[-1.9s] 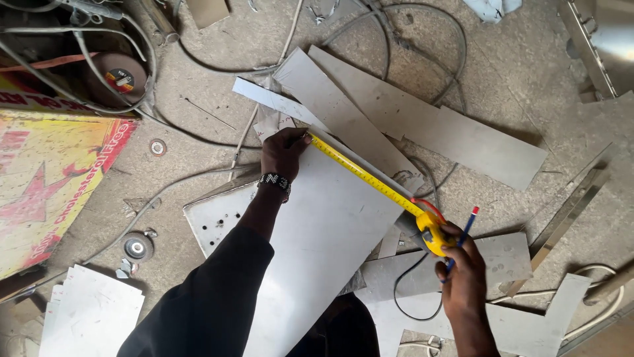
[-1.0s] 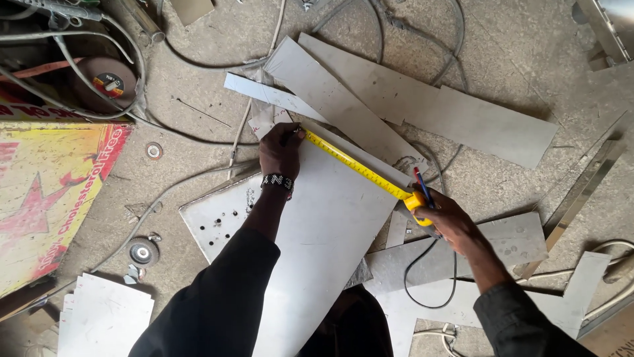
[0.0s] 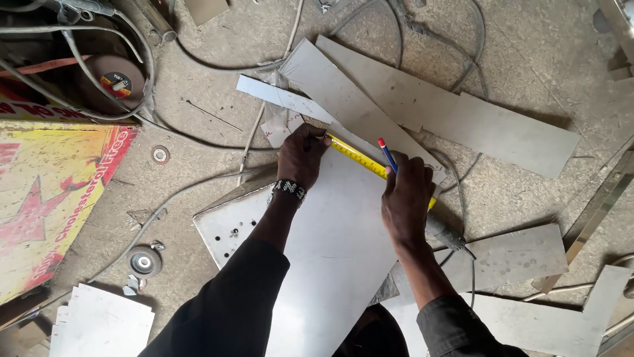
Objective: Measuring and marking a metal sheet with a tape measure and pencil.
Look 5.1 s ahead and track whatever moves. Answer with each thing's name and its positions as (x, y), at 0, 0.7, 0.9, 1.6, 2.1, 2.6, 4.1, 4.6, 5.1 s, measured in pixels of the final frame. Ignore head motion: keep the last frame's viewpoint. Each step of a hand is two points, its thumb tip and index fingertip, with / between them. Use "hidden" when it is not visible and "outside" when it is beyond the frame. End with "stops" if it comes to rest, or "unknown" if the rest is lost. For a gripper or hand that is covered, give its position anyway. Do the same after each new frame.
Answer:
yellow tape measure: (372, 166) (368, 161) (372, 164) (395, 176) (389, 172) stops
blue pencil with red end: (390, 160) (377, 178) (381, 177) (377, 173) (370, 171) (367, 168) (372, 172) stops
left hand: (329, 141)/(327, 135) (321, 137)/(326, 135) (323, 137)/(326, 133) (326, 137)/(325, 152) stops
right hand: (394, 171)/(392, 156) (397, 178)/(382, 155) (398, 175)/(387, 152) (349, 154)/(346, 149) (341, 149)/(340, 146) stops

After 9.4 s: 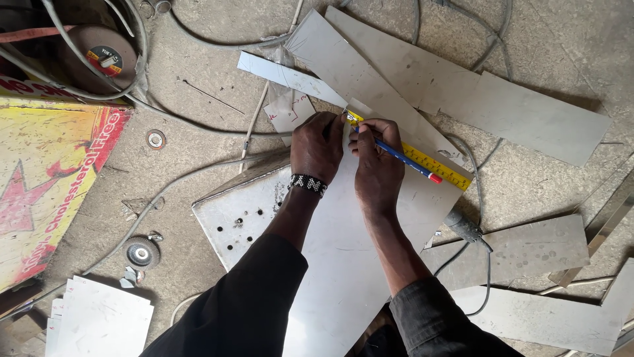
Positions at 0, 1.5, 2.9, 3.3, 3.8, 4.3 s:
blue pencil with red end: (398, 156) (396, 118) (400, 144) (424, 200) (482, 196) hidden
right hand: (366, 127)/(360, 126) (349, 135)/(346, 140) (355, 124)/(352, 124) (389, 205)/(388, 220) (462, 208)/(475, 181) (463, 214)/(466, 202)

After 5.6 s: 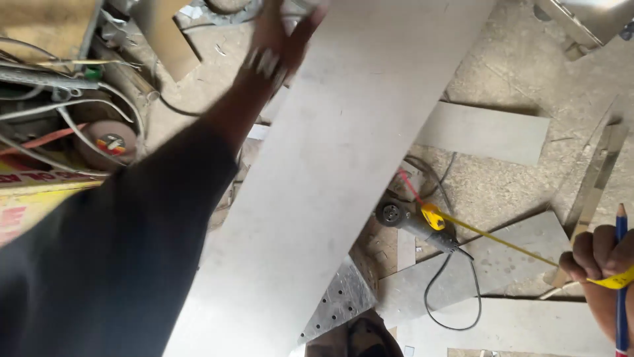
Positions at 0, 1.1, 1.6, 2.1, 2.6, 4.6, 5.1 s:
yellow tape measure: (495, 239) (333, 307) outside outside outside hidden outside
blue pencil with red end: (621, 283) (383, 325) outside hidden hidden hidden hidden
large long metal sheet: hidden (312, 208) (307, 239) stops
right hand: (623, 262)/(614, 274) (372, 342)/outside outside outside outside unknown

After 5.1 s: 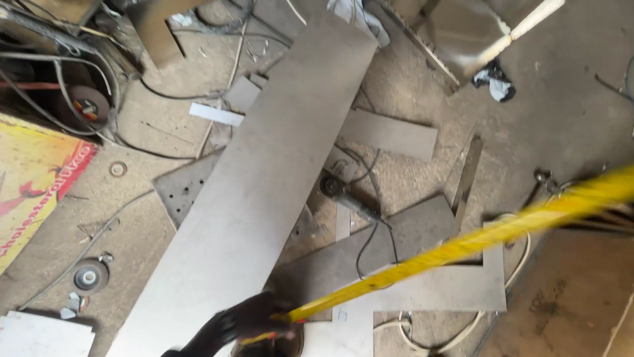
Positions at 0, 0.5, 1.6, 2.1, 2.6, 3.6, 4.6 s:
yellow tape measure: (426, 261) (260, 191) (244, 176) (249, 176) (291, 188) (309, 171) (308, 183)
blue pencil with red end: hidden (346, 158) (329, 233) (357, 164) (380, 106) (389, 102) (380, 122)
left hand: (291, 334)/(289, 333) (236, 286)/(238, 288) (222, 230)/(230, 240) (223, 231)/(231, 242) (239, 231)/(244, 248) (256, 210)/(256, 227) (257, 214)/(256, 235)
right hand: (605, 72)/(598, 82) (347, 135)/(346, 144) (368, 183)/(366, 184) (387, 206)/(386, 219) (389, 110)/(382, 113) (376, 115)/(369, 111) (371, 132)/(369, 126)

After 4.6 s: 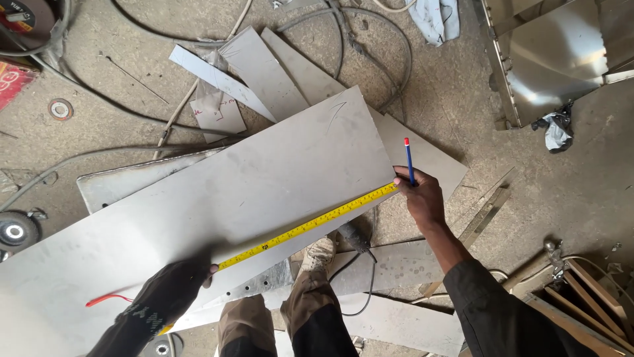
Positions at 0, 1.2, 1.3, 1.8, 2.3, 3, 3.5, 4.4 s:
yellow tape measure: (292, 233) (282, 257) (284, 259) (265, 275) (270, 274) (310, 257) (279, 271) (292, 263)
blue pencil with red end: (410, 165) (399, 183) (370, 210) (297, 224) (305, 221) (287, 261) (374, 236) (411, 214)
left hand: (213, 264)/(204, 291) (215, 281)/(202, 294) (216, 281)/(204, 294) (214, 296)/(204, 302) (210, 291)/(202, 293) (218, 287)/(207, 306) (215, 290)/(203, 313) (212, 294)/(205, 303)
right hand: (395, 180)/(395, 168) (391, 194)/(389, 183) (358, 216)/(351, 209) (294, 245)/(293, 227) (293, 244)/(288, 241) (248, 284)/(245, 283) (371, 232)/(370, 229) (408, 213)/(414, 209)

